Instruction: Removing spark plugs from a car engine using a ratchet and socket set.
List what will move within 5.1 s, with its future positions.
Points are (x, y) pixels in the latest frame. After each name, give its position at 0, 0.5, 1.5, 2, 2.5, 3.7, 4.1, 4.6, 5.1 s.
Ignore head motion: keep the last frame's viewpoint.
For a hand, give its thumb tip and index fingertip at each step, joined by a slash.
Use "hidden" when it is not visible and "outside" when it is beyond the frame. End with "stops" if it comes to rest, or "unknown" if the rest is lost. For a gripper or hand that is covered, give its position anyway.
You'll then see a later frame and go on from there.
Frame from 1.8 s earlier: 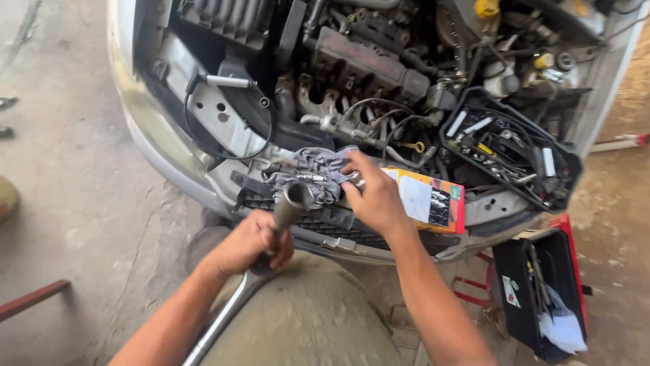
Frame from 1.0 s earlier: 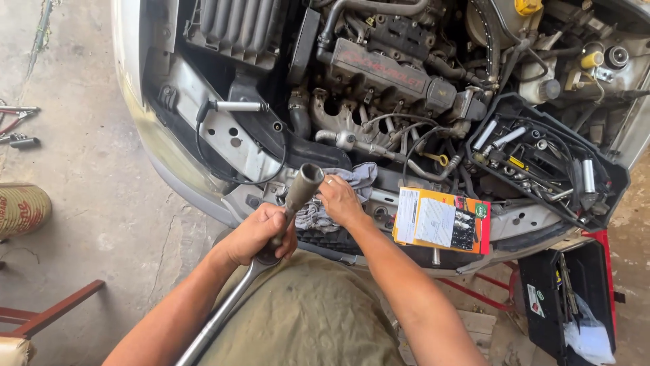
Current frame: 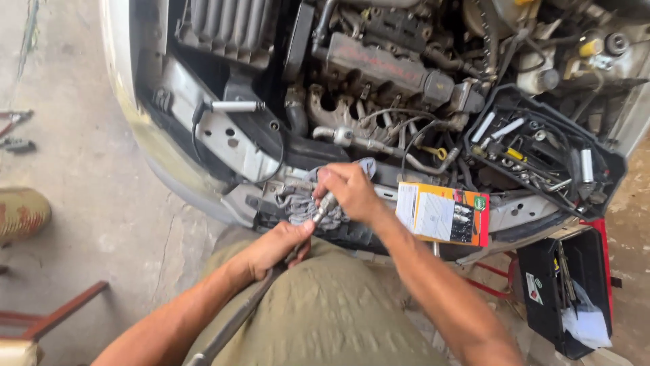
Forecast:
long chrome ratchet wrench: (242, 315) (302, 250) (382, 99) (381, 87) (360, 84) (348, 79) (351, 82) (350, 80) (347, 88)
spark plug socket with extension bar: (324, 206) (324, 143) (335, 103) (335, 95) (333, 103) (334, 101) (335, 102) stops
left hand: (315, 220)/(302, 260) (319, 166)/(313, 201) (355, 126)/(339, 126) (351, 101)/(333, 107) (337, 131)/(335, 122) (340, 129)/(332, 123) (339, 126)/(334, 117) (336, 127)/(333, 116) (331, 129)/(332, 118)
right hand: (317, 174)/(317, 198) (341, 276)/(328, 187) (396, 77)/(396, 76) (387, 75)/(389, 70) (366, 63)/(369, 55) (362, 21)/(351, 35) (372, 22)/(359, 38) (343, 98)/(351, 93) (343, 118)/(344, 109)

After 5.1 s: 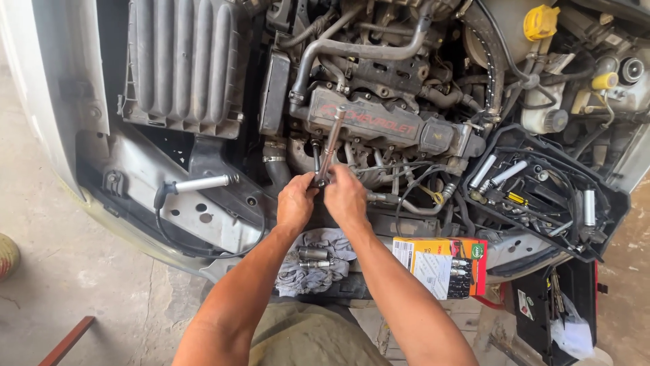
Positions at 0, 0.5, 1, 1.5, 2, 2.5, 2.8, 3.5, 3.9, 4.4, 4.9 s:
long chrome ratchet wrench: (332, 143) (338, 153) (365, 168) (357, 145) (358, 148) (356, 152) (359, 147) (313, 144) (369, 167) (270, 149) (347, 154)
left hand: (316, 188)/(317, 174) (318, 188)/(317, 172) (322, 192)/(318, 172) (324, 192)/(318, 172) (354, 165)/(334, 177) (350, 168)/(334, 180) (353, 164)/(332, 177) (328, 160)/(317, 173) (334, 187)/(326, 175) (331, 173)/(323, 169) (336, 182)/(330, 167)
right hand: (329, 182)/(330, 170) (340, 125)/(342, 137) (426, 137)/(405, 154) (426, 88)/(383, 116) (408, 85)/(377, 122) (456, 118)/(406, 84) (505, 141)/(465, 105) (307, 115)/(307, 108) (428, 141)/(409, 145) (243, 130)/(239, 123) (378, 117)/(366, 115)

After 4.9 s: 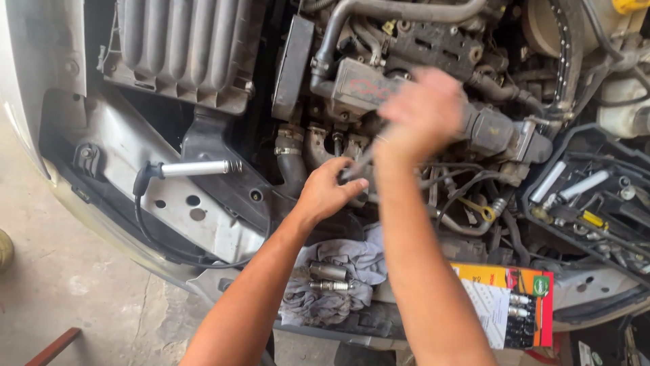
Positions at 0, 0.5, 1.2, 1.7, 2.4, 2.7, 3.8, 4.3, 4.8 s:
long chrome ratchet wrench: (381, 144) (390, 146) (368, 139) (291, 109) (358, 117) (381, 144) (411, 159) (416, 180) (298, 130)
left hand: (363, 184)/(356, 166) (360, 184)/(353, 170) (362, 185)/(354, 170) (328, 185)/(325, 175) (342, 166)/(330, 167) (339, 166)/(330, 167) (340, 163)/(328, 165) (358, 165)/(342, 166) (334, 155)/(333, 150)
right hand: (430, 86)/(413, 86) (464, 84)/(441, 89) (443, 70)/(418, 76) (281, 68)/(278, 74) (352, 76)/(345, 73) (423, 89)/(418, 86) (441, 135)/(417, 147) (466, 165)/(442, 159) (279, 120)/(288, 103)

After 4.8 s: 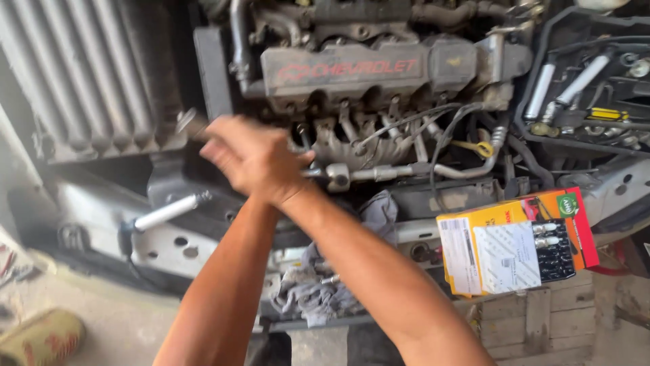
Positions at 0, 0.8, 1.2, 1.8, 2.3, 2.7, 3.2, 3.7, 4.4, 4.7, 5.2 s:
long chrome ratchet wrench: (244, 149) (271, 136) (335, 144) (313, 262) (304, 255) stops
spark plug socket with extension bar: (306, 142) (306, 144) (307, 145) (309, 148) (312, 150) (313, 153) (312, 148) (311, 151) (320, 156) (312, 153) (312, 153)
left hand: (315, 148)/(313, 144) (305, 164)/(304, 157) (318, 153)/(314, 151) (320, 148)/(312, 154) (319, 152)/(314, 162) (321, 148)/(317, 160) (319, 154)/(316, 164) (317, 158)/(312, 167) (309, 155)/(308, 161) (314, 157)/(309, 163) (321, 161)/(310, 165)
right hand: (214, 149)/(217, 129) (255, 124)/(257, 115) (341, 112)/(326, 120) (325, 265)/(317, 246) (338, 211)/(334, 215) (329, 171)/(302, 181) (330, 162)/(306, 172) (328, 167)/(313, 174) (343, 172)/(315, 174) (322, 166)/(314, 173) (326, 165)/(313, 173)

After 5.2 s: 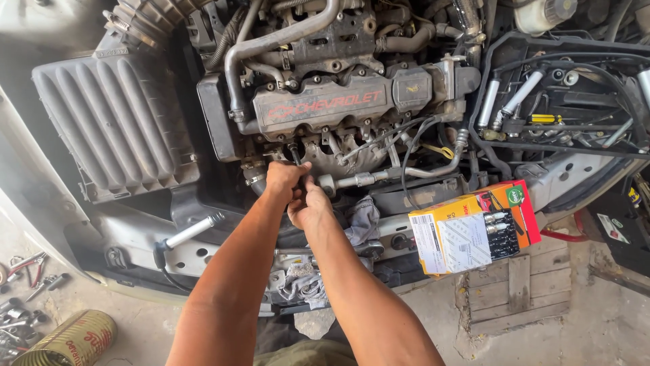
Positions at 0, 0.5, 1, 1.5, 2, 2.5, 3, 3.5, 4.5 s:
left hand: (307, 168)/(298, 171) (307, 165)/(300, 169) (303, 167)/(298, 168) (309, 164)/(303, 170) (305, 162)/(299, 165) (311, 162)/(306, 164) (310, 159)/(307, 163) (304, 162)/(304, 164) (310, 155)/(299, 159)
right hand: (310, 173)/(300, 181) (315, 174)/(299, 184) (328, 172)/(301, 180) (319, 175)/(301, 182) (316, 172)/(299, 182) (320, 174)/(301, 182) (318, 173)/(301, 181) (313, 173)/(301, 184) (319, 171)/(298, 181)

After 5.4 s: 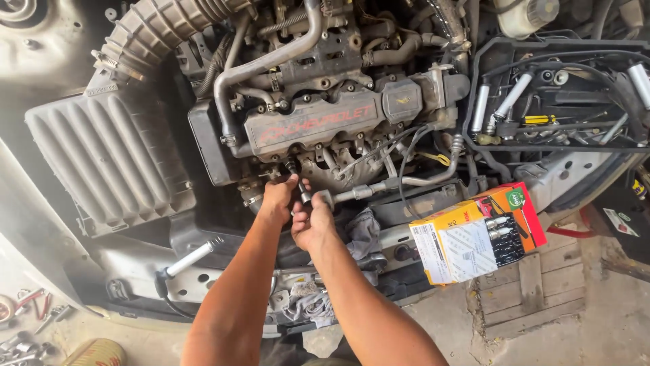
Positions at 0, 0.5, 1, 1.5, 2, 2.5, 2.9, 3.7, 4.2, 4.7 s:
spark plug socket with extension bar: (301, 186) (297, 184) (297, 184) (299, 202) (299, 282) (353, 331) (399, 356) (348, 254) (342, 258) (342, 258)
left hand: (302, 175)/(299, 178) (297, 177)/(301, 179) (299, 179)/(299, 183) (307, 210)/(304, 212) (310, 297)/(309, 287) (364, 341)/(364, 327) outside (307, 318)/(303, 296) (298, 289)/(300, 281) (328, 323)/(326, 319)
right hand: (319, 188)/(299, 200) (306, 193)/(296, 202) (305, 192)/(297, 203) (301, 232)/(303, 240) (352, 297)/(350, 296) (379, 348)/(380, 322) (389, 351)/(384, 344) (355, 261)/(347, 246) (355, 243)/(347, 236) (350, 239)/(351, 238)

